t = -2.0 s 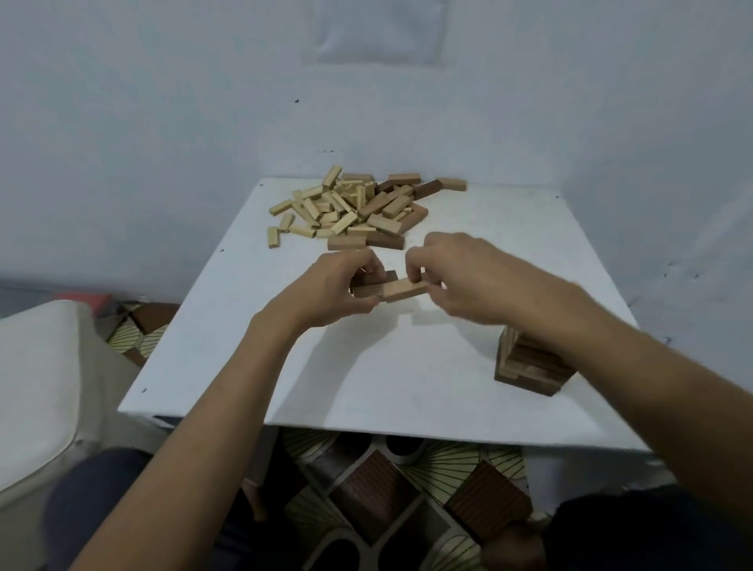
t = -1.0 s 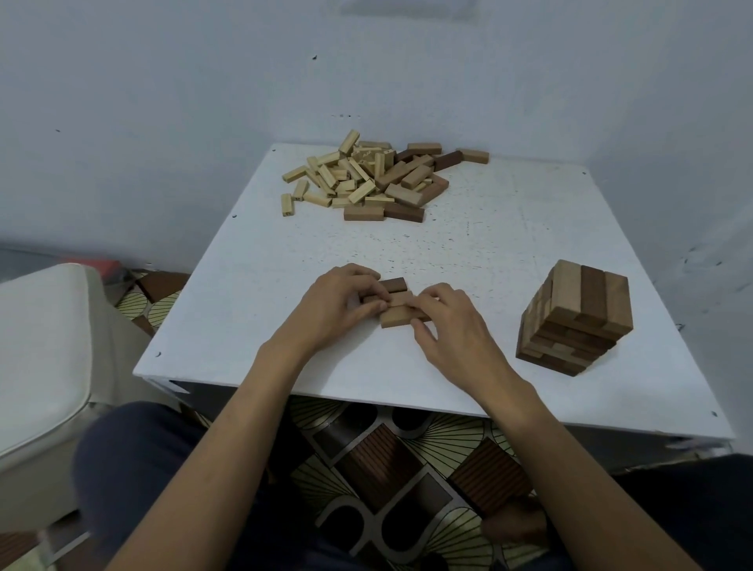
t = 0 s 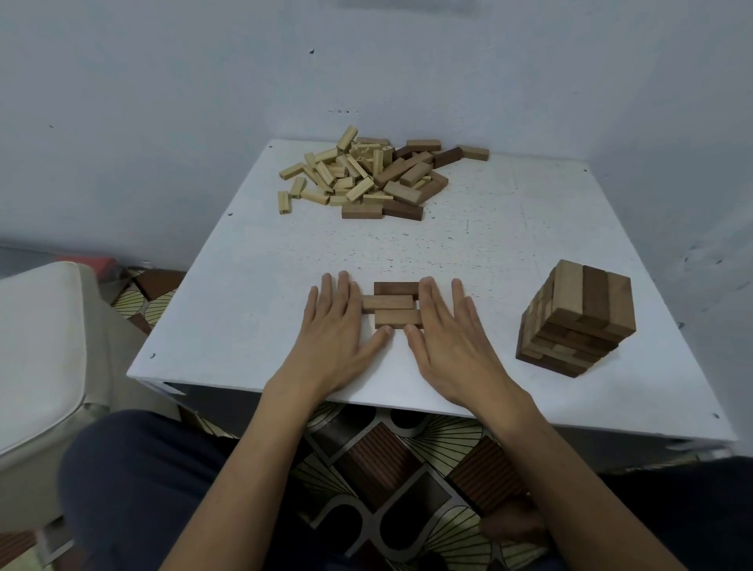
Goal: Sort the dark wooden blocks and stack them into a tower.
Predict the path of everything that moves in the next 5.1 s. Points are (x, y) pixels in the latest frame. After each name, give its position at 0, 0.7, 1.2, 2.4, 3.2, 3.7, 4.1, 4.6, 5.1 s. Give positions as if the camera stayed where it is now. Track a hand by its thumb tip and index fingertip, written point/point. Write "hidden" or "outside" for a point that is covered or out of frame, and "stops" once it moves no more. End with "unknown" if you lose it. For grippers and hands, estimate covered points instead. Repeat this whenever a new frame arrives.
row of three wooden blocks, dark one at the edge: (395, 304) (395, 303) (398, 303) (400, 310) (478, 279) (604, 281) stops
left hand: (391, 326)/(353, 273) (391, 326)/(365, 277) (393, 328)/(367, 270) (387, 333)/(383, 265) (455, 313)/(472, 220) (587, 313)/(605, 225) (578, 310)/(601, 232) (586, 311)/(598, 226) (559, 255)/(550, 232)
right hand: (408, 323)/(427, 277) (404, 323)/(423, 280) (406, 325)/(425, 273) (411, 329)/(421, 266) (485, 310)/(507, 205) (611, 313)/(651, 212) (613, 315)/(646, 219) (613, 318)/(639, 228) (696, 295)/(656, 260)

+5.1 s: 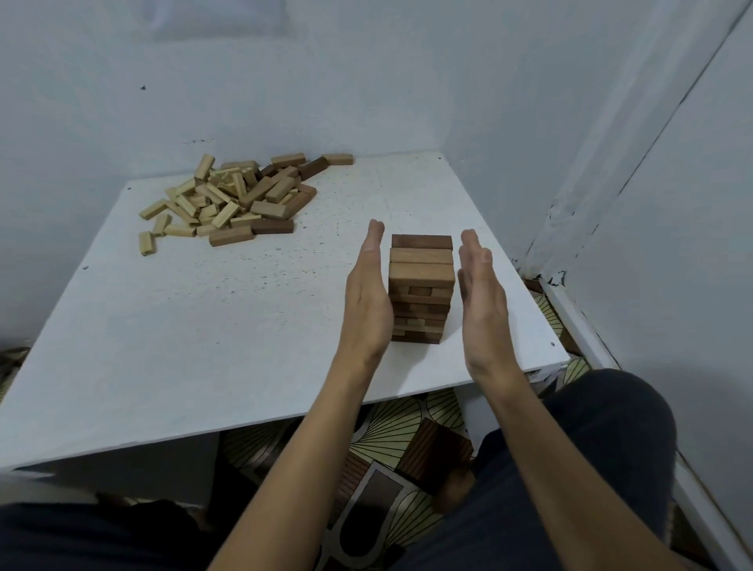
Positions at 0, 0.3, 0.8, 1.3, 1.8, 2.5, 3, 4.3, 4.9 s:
left hand: (372, 241)/(378, 221) (384, 241)/(391, 217) (386, 242)/(390, 221) (388, 243)/(391, 222) (378, 246)/(395, 228) (375, 250)/(407, 231) (370, 272)/(416, 265) (373, 268)/(420, 267) (365, 241)/(369, 221)
right hand: (477, 251)/(464, 227) (468, 246)/(462, 220) (455, 251)/(451, 221) (452, 251)/(452, 223) (461, 254)/(458, 230) (461, 258)/(453, 238) (462, 273)/(436, 260) (463, 271)/(436, 260) (498, 240)/(476, 218)

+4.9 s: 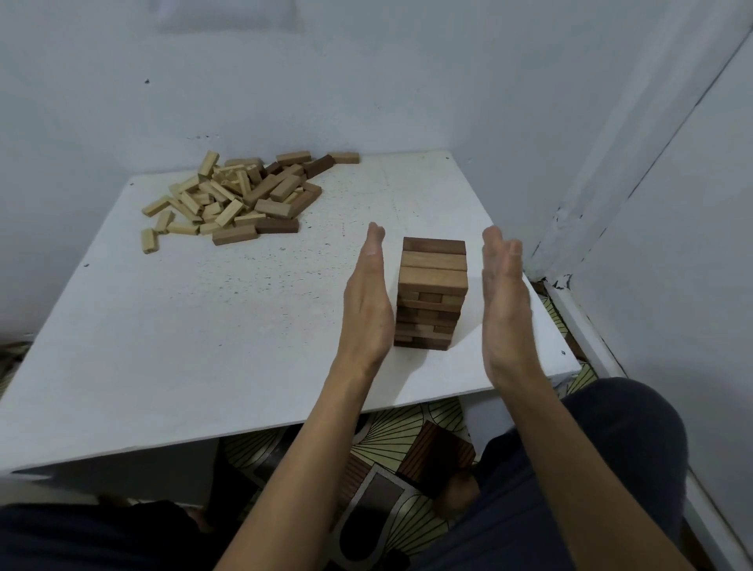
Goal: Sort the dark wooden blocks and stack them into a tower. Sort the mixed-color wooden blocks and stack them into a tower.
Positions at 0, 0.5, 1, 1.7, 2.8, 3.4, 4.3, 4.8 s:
row of three brown wooden blocks: hidden hidden hidden hidden (352, 210) (351, 239) (261, 310) (262, 326)
left hand: (374, 244)/(377, 222) (319, 197)/(321, 182) (306, 187)/(309, 175) (308, 201)/(327, 188) (343, 216)/(349, 197) (354, 253)/(354, 217) (270, 329)/(263, 293) (260, 353)/(245, 300)
right hand: (513, 246)/(487, 222) (424, 171)/(410, 174) (350, 163)/(338, 147) (365, 177)/(364, 172) (378, 210)/(373, 207) (374, 217)/(363, 215) (278, 319)/(268, 309) (288, 310)/(272, 307)

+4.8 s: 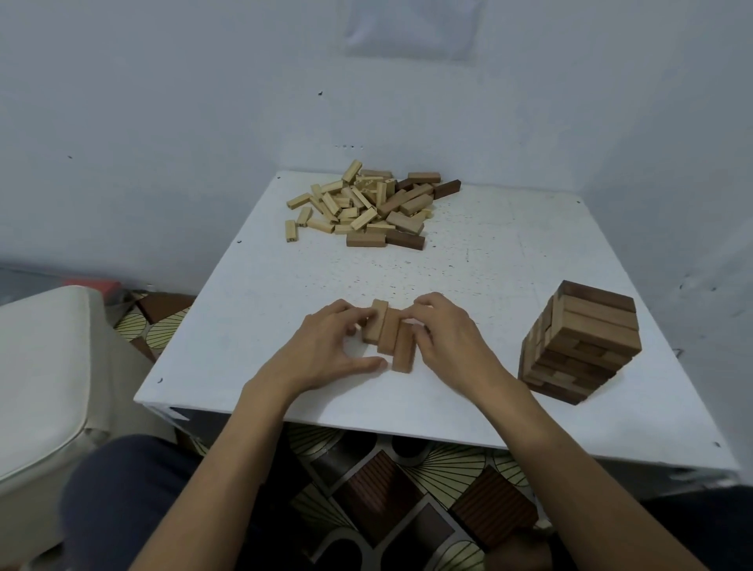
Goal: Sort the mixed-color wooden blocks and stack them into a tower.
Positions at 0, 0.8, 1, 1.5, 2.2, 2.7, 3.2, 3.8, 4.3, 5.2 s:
row of three brown wooden blocks: (391, 333) (392, 333) (392, 334) (392, 336) (396, 324) (525, 303) (614, 305) (609, 306) stops
left hand: (388, 360)/(377, 305) (382, 353)/(378, 315) (385, 357)/(384, 317) (389, 358)/(388, 311) (393, 355)/(393, 289) (514, 337)/(525, 249) (608, 333)/(624, 248) (607, 331)/(625, 250) (598, 347)/(616, 238) (584, 344)/(615, 244)
right hand: (418, 324)/(401, 317) (394, 353)/(388, 314) (393, 352)/(387, 310) (396, 360)/(387, 321) (396, 354)/(394, 298) (523, 338)/(524, 257) (615, 337)/(621, 254) (610, 335)/(612, 258) (622, 346)/(630, 249) (618, 347)/(621, 264)

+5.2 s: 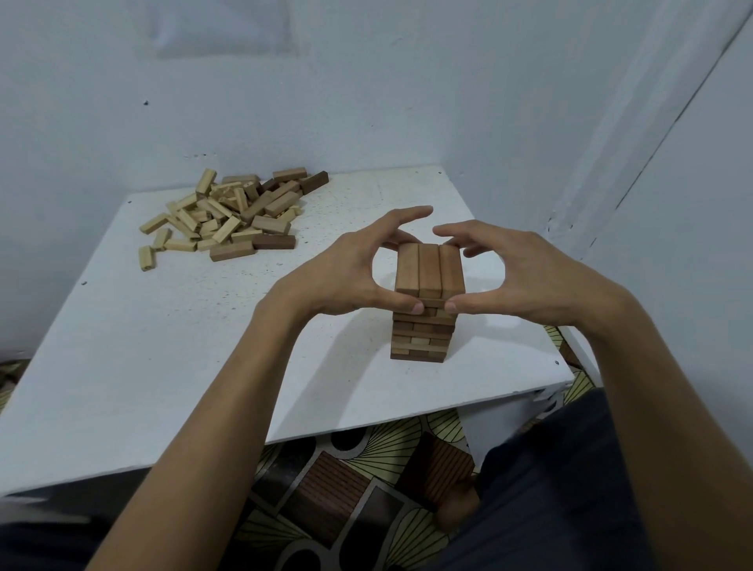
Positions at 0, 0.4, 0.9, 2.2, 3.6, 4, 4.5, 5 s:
row of three wooden blocks, dark one in the middle: (261, 240) (261, 240) (261, 240) (258, 239) (253, 320) (260, 323) (266, 327) (266, 330)
left hand: (418, 308)/(426, 211) (418, 307)/(427, 212) (418, 309)/(418, 213) (218, 270)/(227, 249) (255, 344)/(243, 294) (253, 346)/(252, 296) (259, 348)/(257, 314) (252, 358)/(230, 303)
right hand: (444, 304)/(434, 228) (443, 303)/(433, 228) (430, 291)/(430, 213) (285, 247)/(273, 229) (257, 317)/(274, 317) (261, 344)/(255, 317) (268, 344)/(258, 311) (274, 351)/(290, 289)

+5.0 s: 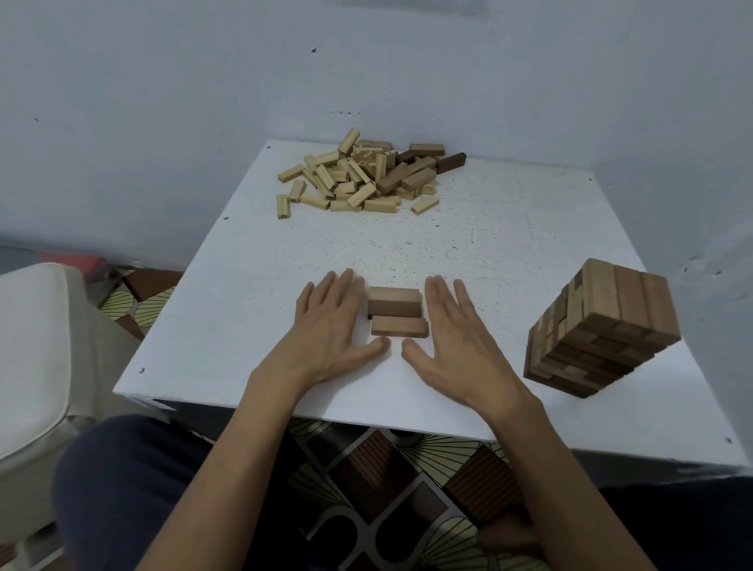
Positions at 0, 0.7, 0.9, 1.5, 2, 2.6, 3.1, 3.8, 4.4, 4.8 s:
row of three wooden blocks, dark one in the middle: (397, 311) (395, 310) (395, 310) (397, 310) (394, 312) (486, 265) (642, 278) (644, 287) stops
left hand: (387, 337)/(362, 273) (384, 334)/(361, 280) (385, 333)/(362, 278) (383, 335)/(375, 263) (380, 336)/(374, 255) (459, 299)/(469, 171) (614, 307)/(629, 189) (622, 312)/(634, 203) (618, 326)/(637, 207) (618, 324)/(636, 208)
right hand: (405, 335)/(430, 275) (413, 335)/(431, 287) (412, 335)/(430, 287) (407, 334)/(413, 263) (405, 336)/(410, 262) (501, 302)/(518, 178) (653, 317)/(693, 195) (652, 322)/(684, 211) (649, 329)/(682, 217) (649, 328)/(682, 220)

